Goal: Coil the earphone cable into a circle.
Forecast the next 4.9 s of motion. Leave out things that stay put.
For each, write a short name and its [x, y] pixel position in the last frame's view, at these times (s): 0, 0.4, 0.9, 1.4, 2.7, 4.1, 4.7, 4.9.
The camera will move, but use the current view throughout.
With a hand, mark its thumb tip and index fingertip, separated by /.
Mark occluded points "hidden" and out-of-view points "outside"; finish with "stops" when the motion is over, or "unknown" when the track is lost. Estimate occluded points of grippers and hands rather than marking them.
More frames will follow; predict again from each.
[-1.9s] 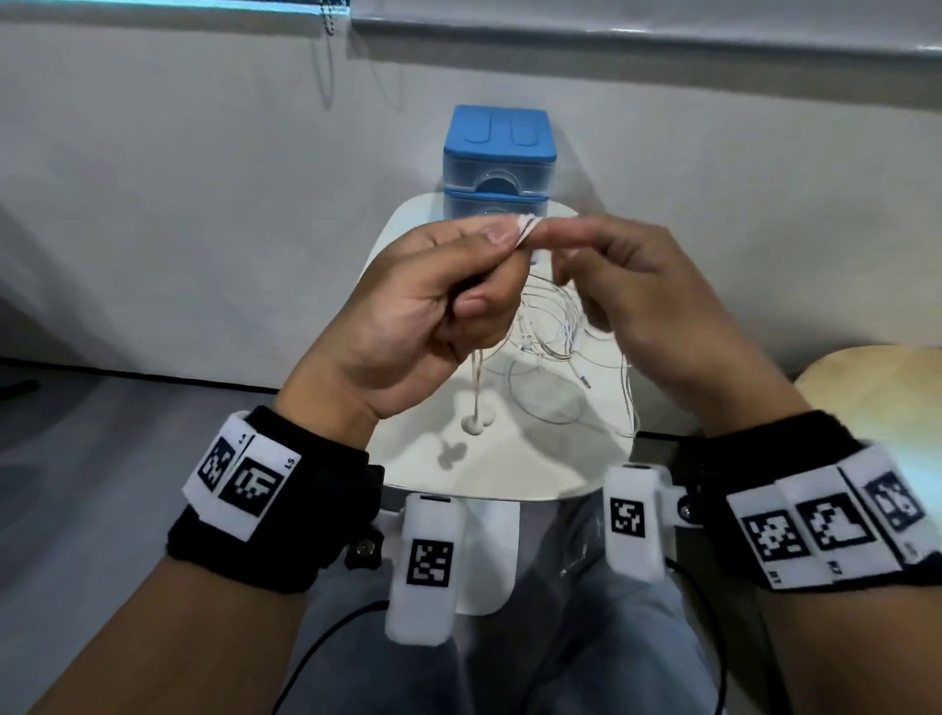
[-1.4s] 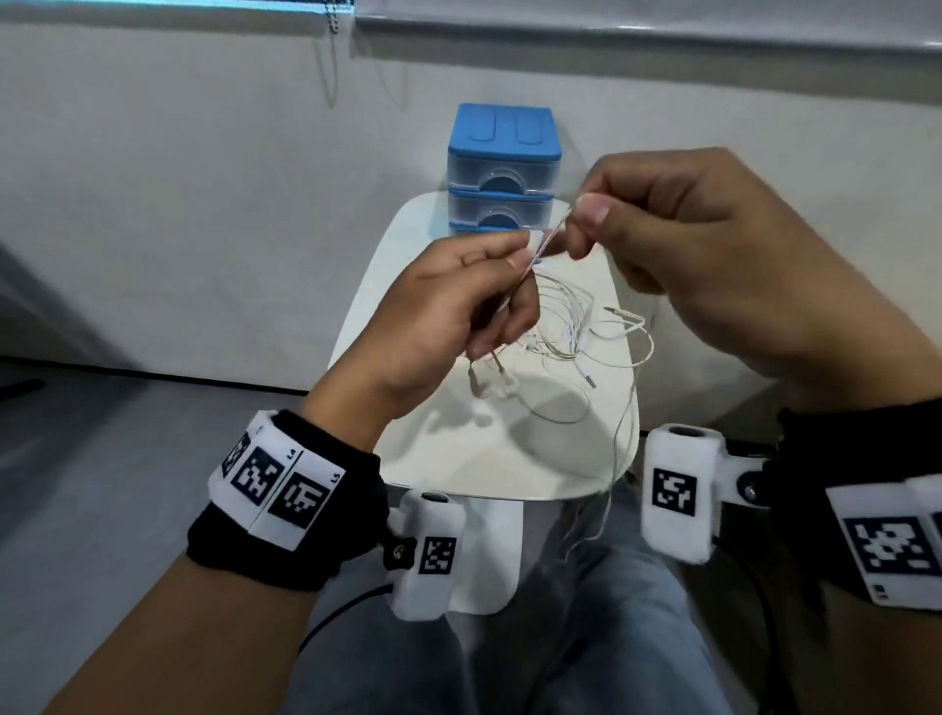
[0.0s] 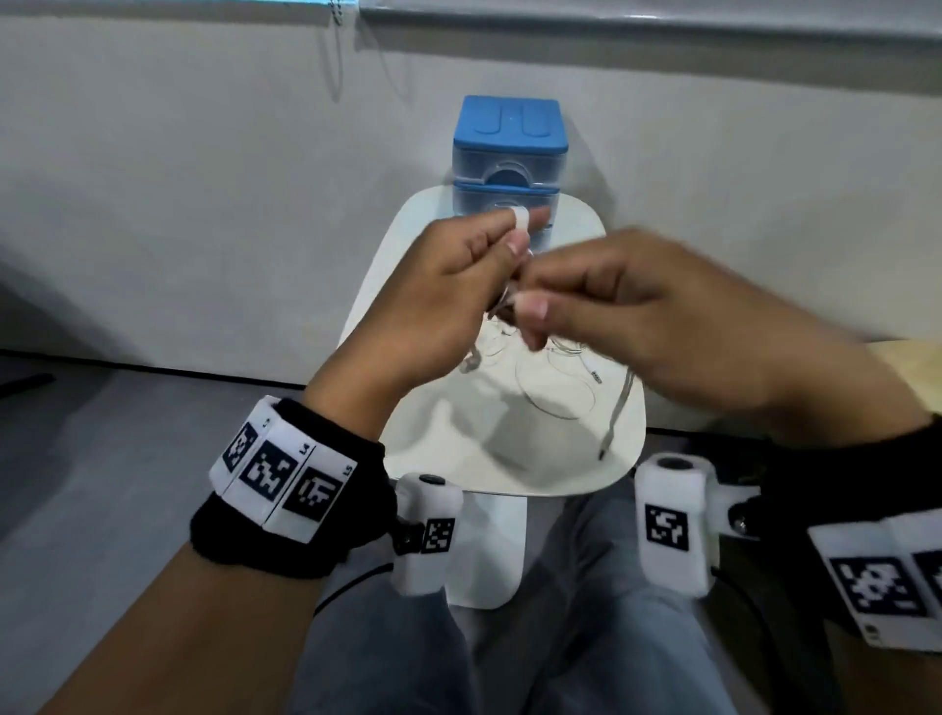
white earphones with thin round cable: [505, 280] [480, 244] [496, 279] [458, 334] [518, 317] [513, 342] [514, 311] [517, 329]
left hand: [512, 239]/[539, 270] [483, 210]/[541, 241] [500, 190]/[539, 252] [553, 217]/[513, 349] [521, 267]/[518, 278] [519, 296]/[521, 306] [513, 266]/[519, 266] [528, 277]/[534, 277]
right hand: [517, 304]/[537, 348] [583, 234]/[582, 277] [531, 292]/[500, 234] [465, 325]/[481, 337] [522, 292]/[526, 265] [544, 310]/[536, 306] [530, 281]/[585, 237] [535, 306]/[580, 253]

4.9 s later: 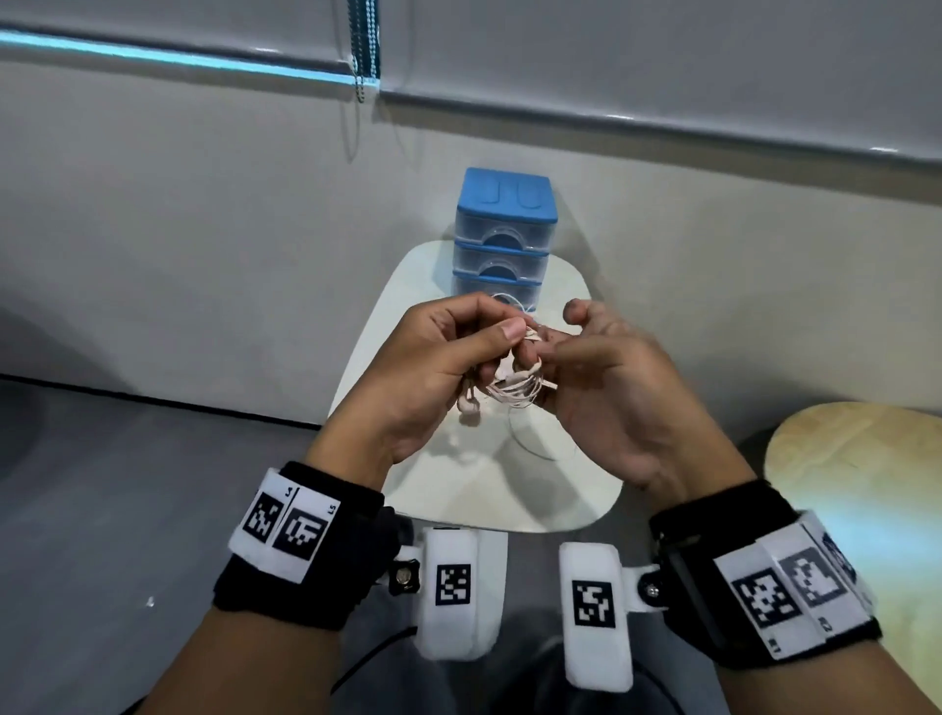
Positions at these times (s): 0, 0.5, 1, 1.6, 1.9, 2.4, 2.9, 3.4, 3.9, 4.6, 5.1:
white earphones with thin round cable: [512, 376] [505, 372] [514, 385] [500, 373] [496, 363] [507, 368] [507, 365] [499, 368] [505, 365] [513, 362] [493, 354]
left hand: [523, 332]/[528, 332] [512, 337]/[516, 338] [522, 347]/[522, 358] [498, 331]/[503, 339] [495, 320]/[504, 328] [506, 322]/[517, 328] [506, 319]/[512, 327] [508, 320]/[518, 327] [510, 320]/[516, 331] [519, 316]/[527, 333] [516, 342]/[519, 331]
right hand: [529, 357]/[568, 314] [535, 361]/[531, 333] [539, 352]/[538, 332] [520, 382]/[529, 376] [535, 371]/[528, 367] [513, 381]/[509, 381] [524, 375]/[529, 351] [516, 372]/[518, 372] [526, 348]/[530, 351] [527, 321]/[535, 353] [538, 327]/[541, 345]

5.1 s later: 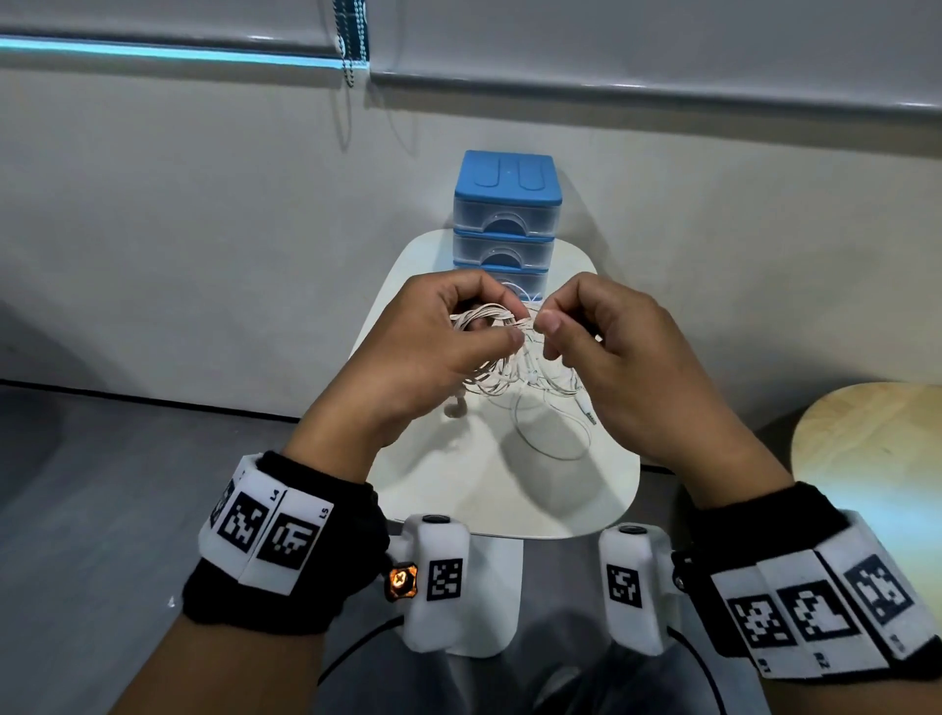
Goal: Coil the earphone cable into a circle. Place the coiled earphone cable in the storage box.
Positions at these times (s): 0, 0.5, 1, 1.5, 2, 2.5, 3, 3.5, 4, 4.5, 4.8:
white earphones with thin round cable: [493, 351] [508, 335] [524, 324] [530, 327] [517, 356] [495, 341] [531, 351] [463, 436] [444, 443] stops
white earphones with flat cable: hidden hidden hidden hidden hidden hidden hidden [531, 328] [531, 328] [542, 346] [566, 211]
left hand: [519, 336]/[521, 325] [499, 289]/[534, 285] [522, 295]/[538, 273] [510, 289]/[529, 273] [516, 313]/[523, 312] [491, 288]/[498, 294] [526, 320]/[531, 269] [454, 410]/[448, 406] [451, 382]/[430, 378] [520, 360]/[521, 350] [526, 290]/[539, 223]
right hand: [542, 320]/[546, 340] [530, 323]/[522, 327] [534, 310]/[563, 287] [556, 312]/[588, 275] [538, 344]/[531, 255] [523, 359]/[509, 276] [538, 341]/[540, 310] [477, 429]/[489, 422] [541, 336]/[548, 350] [553, 385]/[560, 379] [553, 236]/[560, 244]

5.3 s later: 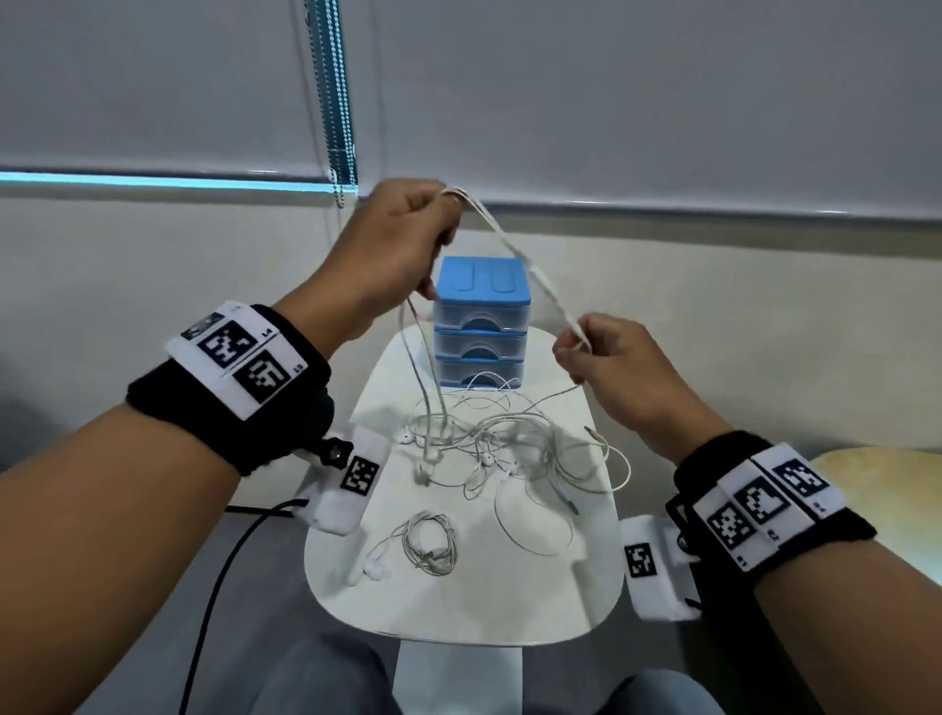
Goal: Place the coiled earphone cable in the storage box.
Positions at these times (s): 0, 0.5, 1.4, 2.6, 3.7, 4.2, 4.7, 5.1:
white earphones with flat cable: [493, 229] [444, 207] [504, 356] [477, 424] [399, 417] [399, 442] [446, 456] [442, 423]
left hand: [452, 196]/[442, 239] [394, 156]/[383, 203] [477, 328]/[470, 367] [513, 343]/[526, 398] [376, 316]/[397, 314] [387, 323]/[417, 336] [455, 372]/[515, 414] [439, 349]/[464, 323]
right hand: [559, 357]/[560, 359] [614, 322]/[585, 332] [644, 450]/[631, 456] [536, 342]/[518, 384] [463, 474]/[461, 521] [459, 468]/[485, 531] [530, 355]/[542, 413] [484, 438]/[475, 479]

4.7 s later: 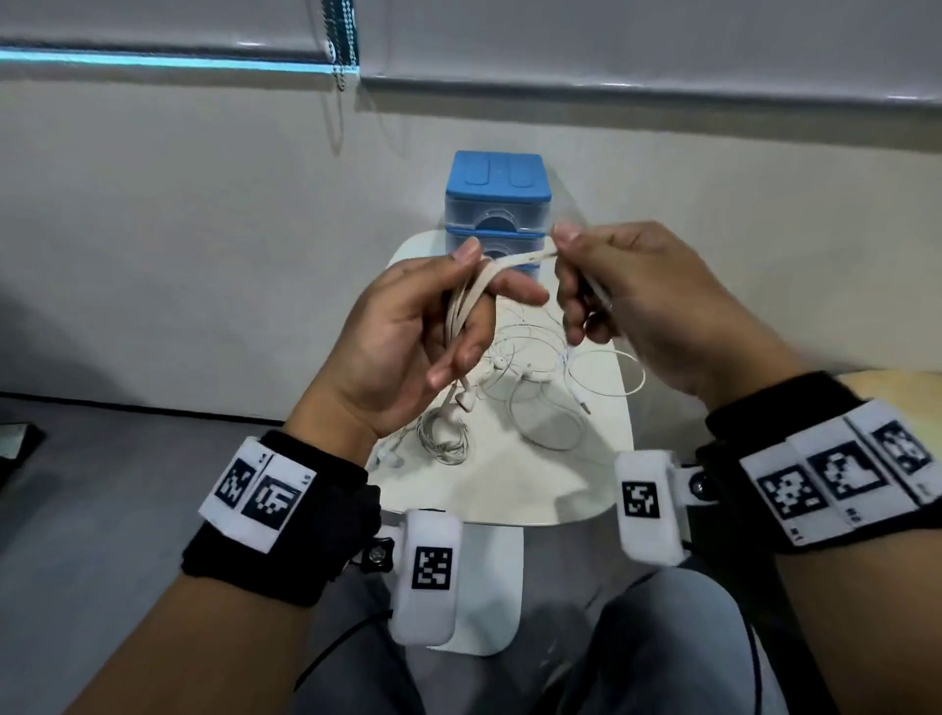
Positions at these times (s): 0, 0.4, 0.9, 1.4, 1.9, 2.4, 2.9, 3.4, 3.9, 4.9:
white earphones with flat cable: [471, 295] [462, 270] [451, 271] [464, 279] [496, 294] [488, 279] [490, 288] [496, 281] [497, 343] [535, 295]
left hand: [474, 244]/[538, 291] [457, 220]/[483, 197] [459, 238]/[482, 207] [458, 236]/[495, 213] [498, 251]/[534, 222] [488, 240]/[504, 200] [492, 259]/[483, 194] [504, 298]/[532, 247] [517, 306]/[567, 324] [527, 276]/[585, 277]
right hand: [556, 232]/[566, 295] [502, 326]/[491, 368] [506, 319]/[500, 337] [525, 314]/[514, 321] [557, 312]/[527, 299] [509, 325]/[500, 342] [514, 342]/[509, 372] [509, 346]/[519, 375] [539, 289]/[540, 338] [591, 237]/[598, 271]

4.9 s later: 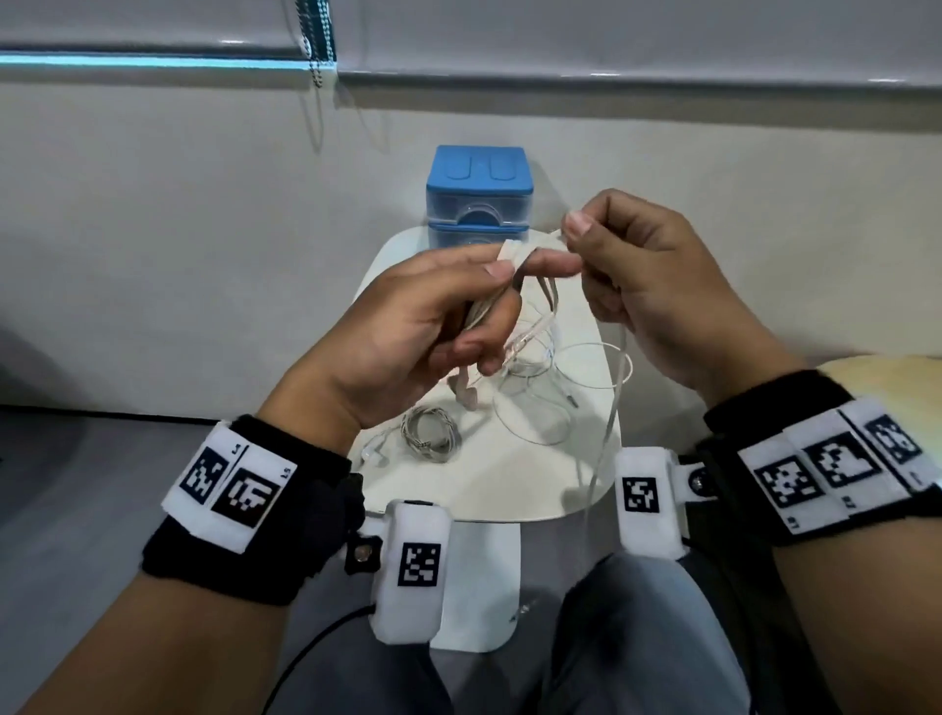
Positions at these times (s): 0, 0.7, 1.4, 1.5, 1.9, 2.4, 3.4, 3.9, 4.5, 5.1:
white earphones with flat cable: [512, 288] [522, 296] [517, 303] [509, 309] [516, 344] [483, 370] [509, 353] [509, 350] [498, 346] [483, 315]
left hand: [502, 268]/[562, 267] [511, 265]/[567, 281] [526, 260]/[552, 326] [521, 260]/[565, 333] [515, 285]/[523, 314] [481, 328]/[479, 344] [488, 307]/[486, 322] [512, 323]/[514, 330] [503, 300]/[494, 327] [474, 270]/[471, 296]
right hand: [568, 226]/[576, 261] [572, 229]/[582, 264] [529, 269]/[544, 280] [525, 272]/[535, 280] [528, 278]/[547, 333] [521, 330]/[510, 347] [514, 332]/[512, 278] [513, 363]/[519, 283] [560, 279]/[555, 282] [485, 300]/[481, 264]

